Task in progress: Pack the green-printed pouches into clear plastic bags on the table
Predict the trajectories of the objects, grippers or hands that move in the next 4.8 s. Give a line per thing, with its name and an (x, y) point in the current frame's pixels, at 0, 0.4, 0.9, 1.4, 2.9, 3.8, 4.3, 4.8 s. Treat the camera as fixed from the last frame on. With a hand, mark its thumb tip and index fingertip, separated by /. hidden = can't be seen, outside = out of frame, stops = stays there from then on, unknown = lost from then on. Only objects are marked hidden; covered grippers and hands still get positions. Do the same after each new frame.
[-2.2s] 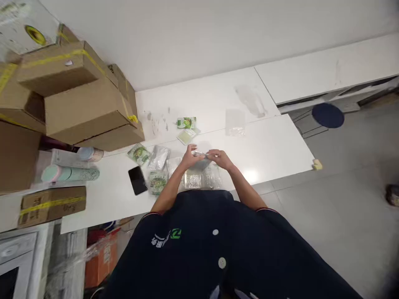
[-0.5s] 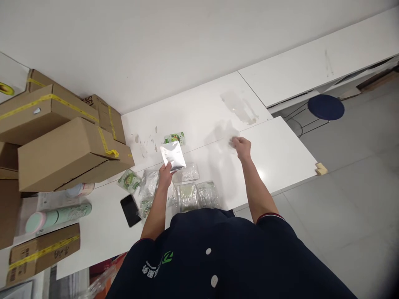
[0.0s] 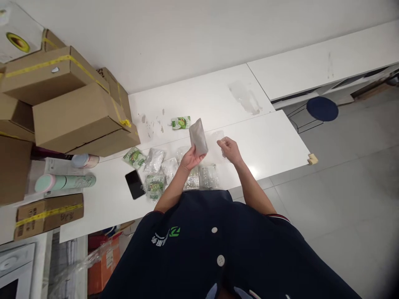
silver pouch with pale green label: (198, 137) (184, 128) (199, 153) (196, 153) (215, 153) (217, 152) (214, 146) (214, 149)
clear plastic bag: (216, 143) (220, 153) (224, 145) (222, 136) (218, 136) (228, 135) (228, 132) (228, 136)
left hand: (192, 144)/(202, 142) (180, 135)/(187, 132) (195, 154)/(194, 156) (191, 154)/(189, 158) (206, 162)/(208, 162) (211, 151)/(212, 151) (212, 142)/(210, 143) (209, 152)/(213, 144)
right hand: (218, 141)/(221, 145) (233, 151)/(227, 151) (240, 136)/(238, 132) (233, 148)/(232, 150) (227, 154)/(227, 149) (225, 152)/(222, 153) (222, 155)/(217, 144) (222, 150)/(219, 151)

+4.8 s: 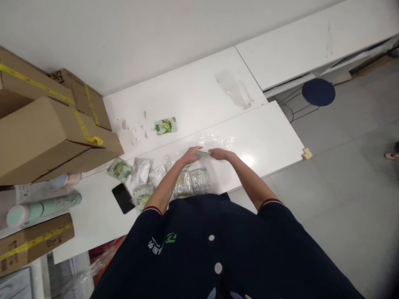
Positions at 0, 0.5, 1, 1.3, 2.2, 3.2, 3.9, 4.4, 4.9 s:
silver pouch with pale green label: (203, 154) (205, 141) (204, 154) (199, 172) (185, 190) (158, 160) (154, 160) stops
clear plastic bag: (215, 144) (213, 140) (210, 151) (201, 166) (185, 188) (158, 160) hidden hidden (156, 159)
green avocado-print spout pouch: (165, 126) (165, 126) (165, 126) (165, 126) (165, 126) (165, 126) (166, 126) (166, 125) (163, 135)
clear plastic bag: hidden hidden hidden hidden hidden (223, 114) (214, 112) (208, 141) (209, 160)
left hand: (198, 158)/(202, 148) (202, 142)/(200, 142) (207, 147)/(201, 146) (207, 158)/(203, 160) (179, 182)/(180, 174) (158, 151)/(154, 150) (174, 132)/(161, 125) (165, 138)/(164, 136) (184, 155)/(186, 154)
right hand: (212, 154)/(209, 155) (214, 151)/(209, 141) (217, 155)/(209, 152) (213, 170)/(202, 169) (189, 185)/(193, 182) (217, 119)/(216, 119) (216, 121)/(215, 119) (227, 142)/(227, 142) (225, 160)/(227, 159)

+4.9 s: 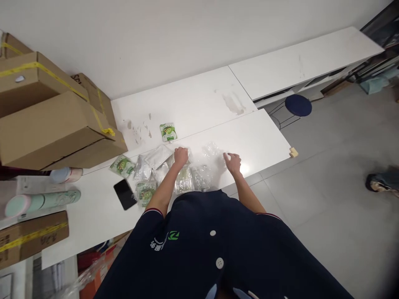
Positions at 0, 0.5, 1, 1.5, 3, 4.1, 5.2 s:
green avocado-print spout pouch: (168, 132) (169, 130) (178, 128) (229, 167) (227, 161) (225, 160) (219, 150)
clear plastic bag: (209, 158) (221, 144) (224, 145) (221, 142) (221, 142) (221, 141) (216, 141)
left hand: (187, 151)/(187, 151) (174, 141)/(166, 136) (179, 138)/(178, 138) (215, 169)/(218, 167) (213, 170)/(213, 162) (219, 165)/(222, 160) (207, 146)/(208, 148)
right hand: (224, 155)/(225, 156) (232, 139)/(235, 140) (226, 160)/(223, 161) (238, 161)/(233, 162) (229, 159)/(230, 159) (231, 170)/(225, 158) (224, 151)/(225, 143)

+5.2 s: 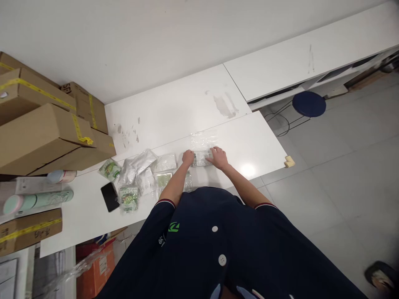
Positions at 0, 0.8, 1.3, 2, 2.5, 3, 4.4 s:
green avocado-print spout pouch: (201, 158) (199, 155) (200, 146) (200, 143) (199, 144) (204, 160) (200, 177)
clear plastic bag: (203, 147) (201, 146) (201, 146) (202, 144) (203, 145) (205, 155) (200, 173)
left hand: (192, 152)/(193, 155) (190, 165)/(193, 155) (192, 151)/(192, 152) (191, 146)/(188, 147) (199, 140)/(197, 134) (206, 158)/(201, 157) (195, 171)/(197, 169)
right hand: (208, 159)/(210, 151) (214, 157)/(205, 156) (214, 145)/(214, 146) (214, 139)/(215, 140) (212, 152)/(211, 156) (209, 149)/(213, 152) (204, 171)/(205, 169)

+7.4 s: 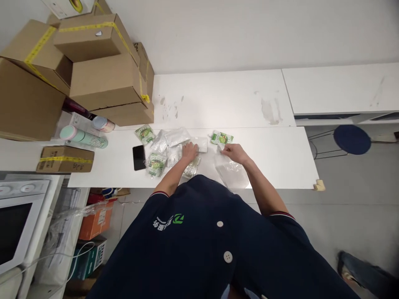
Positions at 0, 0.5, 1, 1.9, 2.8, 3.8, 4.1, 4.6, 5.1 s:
clear plastic bag: (178, 136) (178, 136) (178, 136) (177, 138) (189, 137) (176, 126) (202, 124) hidden hidden
clear plastic bag: (231, 170) (234, 160) (213, 151) (234, 119) (235, 120) (235, 120) hidden hidden hidden
silver foil pouch: (199, 145) (208, 143) (204, 147) (197, 153) stops
green avocado-print pouch: (156, 164) (156, 164) (156, 164) (156, 164) (156, 164) (156, 164) (156, 166) (164, 143) (171, 144)
clear plastic bag: (199, 145) (210, 145) (203, 143) (216, 126) hidden hidden hidden hidden hidden
clear plastic bag: hidden hidden hidden (154, 164) (154, 164) (154, 164) (154, 165) (165, 141) (174, 130)
left hand: (197, 153)/(197, 147) (204, 139)/(206, 140) (203, 124)/(203, 122) (173, 141)/(172, 144) unknown
right hand: (221, 151)/(228, 154) (233, 142)/(231, 135) (209, 125)/(203, 124) (226, 127)/(232, 122) (207, 129)/(207, 124) (176, 116)/(180, 119) (205, 114)/(200, 109) (204, 129)/(196, 124) (206, 120)/(201, 120)

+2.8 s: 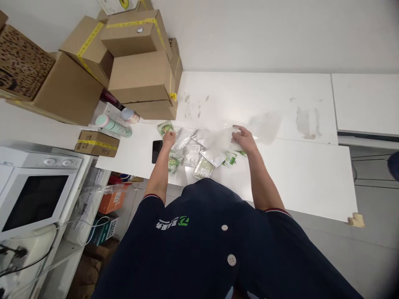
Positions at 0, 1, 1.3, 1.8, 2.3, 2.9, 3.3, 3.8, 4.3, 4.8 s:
clear plastic bag: (209, 138) (196, 126) (223, 128) hidden hidden hidden hidden hidden hidden hidden
green avocado-print pouch: (165, 128) (165, 128) (165, 128) (165, 128) (165, 128) (165, 130) (169, 130) (189, 140) (185, 137) (185, 137)
green avocado-print pouch: (173, 162) (173, 162) (171, 161) (182, 141) (189, 143) (196, 146) (196, 146) hidden hidden hidden
clear plastic bag: (173, 162) (173, 162) (170, 161) (185, 141) (198, 131) (231, 92) (234, 113) stops
clear plastic bag: hidden hidden (162, 131) (162, 131) (162, 131) (161, 129) (166, 129) (186, 123) (229, 158) hidden
right hand: (231, 134)/(231, 128) (202, 117)/(204, 121) (234, 119)/(228, 113) (228, 134)/(221, 128) (233, 126)/(227, 124) (247, 99)/(249, 100) (232, 136)/(236, 134) (181, 131)/(184, 119) (225, 160)/(226, 160) (194, 178)/(201, 174)

